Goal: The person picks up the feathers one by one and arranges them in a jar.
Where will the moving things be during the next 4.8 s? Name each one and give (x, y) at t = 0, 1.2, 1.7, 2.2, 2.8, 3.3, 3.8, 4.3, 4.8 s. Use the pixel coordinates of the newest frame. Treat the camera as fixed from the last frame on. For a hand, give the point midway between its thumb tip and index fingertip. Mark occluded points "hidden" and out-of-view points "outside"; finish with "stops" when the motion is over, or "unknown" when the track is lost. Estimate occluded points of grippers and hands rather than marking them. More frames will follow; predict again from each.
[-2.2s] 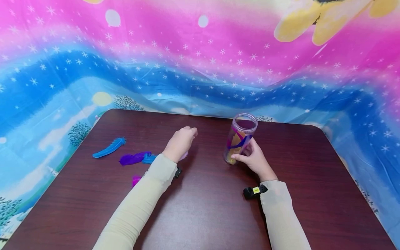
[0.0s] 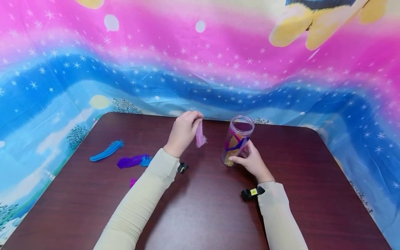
light pink feather: (200, 134) (209, 122) (211, 116) (215, 110) (224, 107) (232, 107) (238, 112) (239, 121) (237, 125)
left hand: (205, 119) (211, 104) (214, 98) (217, 91) (227, 88) (236, 88) (245, 97) (249, 107) (248, 112)

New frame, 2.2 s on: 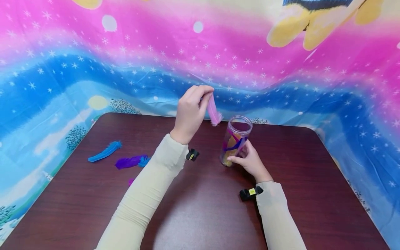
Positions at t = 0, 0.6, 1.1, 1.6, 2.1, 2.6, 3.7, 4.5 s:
light pink feather: (213, 110) (222, 107) (230, 107) (236, 112) (237, 121) (235, 125) (243, 130) (243, 130)
left hand: (215, 91) (224, 88) (234, 88) (243, 97) (246, 107) (245, 112) (232, 119) (201, 134)

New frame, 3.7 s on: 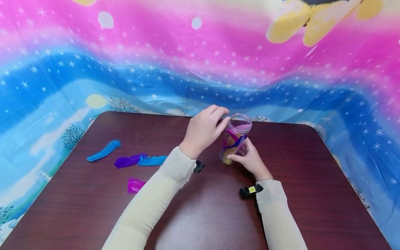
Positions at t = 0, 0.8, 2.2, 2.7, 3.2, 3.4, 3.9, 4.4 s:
magenta feather: (137, 186) (137, 186) (137, 186) (137, 186) (151, 191) (152, 190) (155, 179) (164, 176)
left hand: (231, 117) (200, 132) (166, 187) (159, 191) (159, 191) (159, 189) (170, 174) (175, 165)

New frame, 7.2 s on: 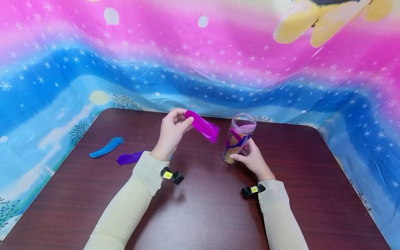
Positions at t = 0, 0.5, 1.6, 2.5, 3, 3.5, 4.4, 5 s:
magenta feather: (203, 126) (212, 117) (232, 108) (242, 119) (245, 122) stops
left hand: (194, 116) (203, 106) (224, 97) (243, 112) (248, 117) (249, 119) (252, 123) (244, 126)

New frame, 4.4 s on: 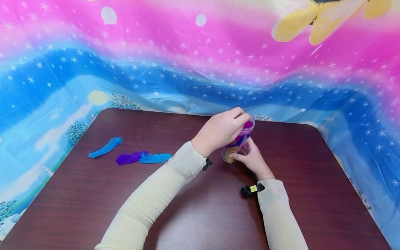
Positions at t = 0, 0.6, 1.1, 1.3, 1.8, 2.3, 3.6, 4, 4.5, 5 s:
left hand: (250, 122) (243, 125) (226, 131) (218, 132) (197, 135) (183, 140) (164, 152) (164, 157) (162, 158) (163, 155)

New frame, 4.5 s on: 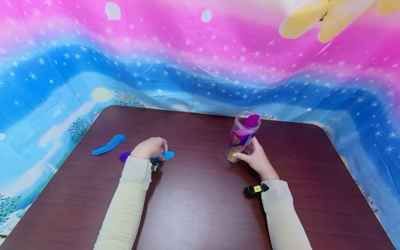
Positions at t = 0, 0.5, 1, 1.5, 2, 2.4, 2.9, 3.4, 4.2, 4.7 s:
blue feather: (162, 156) (164, 155) (165, 151) (166, 147) (165, 147) (165, 147) (170, 144) (173, 139) (176, 131) (184, 130)
left hand: (165, 157) (166, 154) (169, 149) (171, 145) (172, 140) (173, 139) (175, 134) (177, 130) (181, 122) (188, 123)

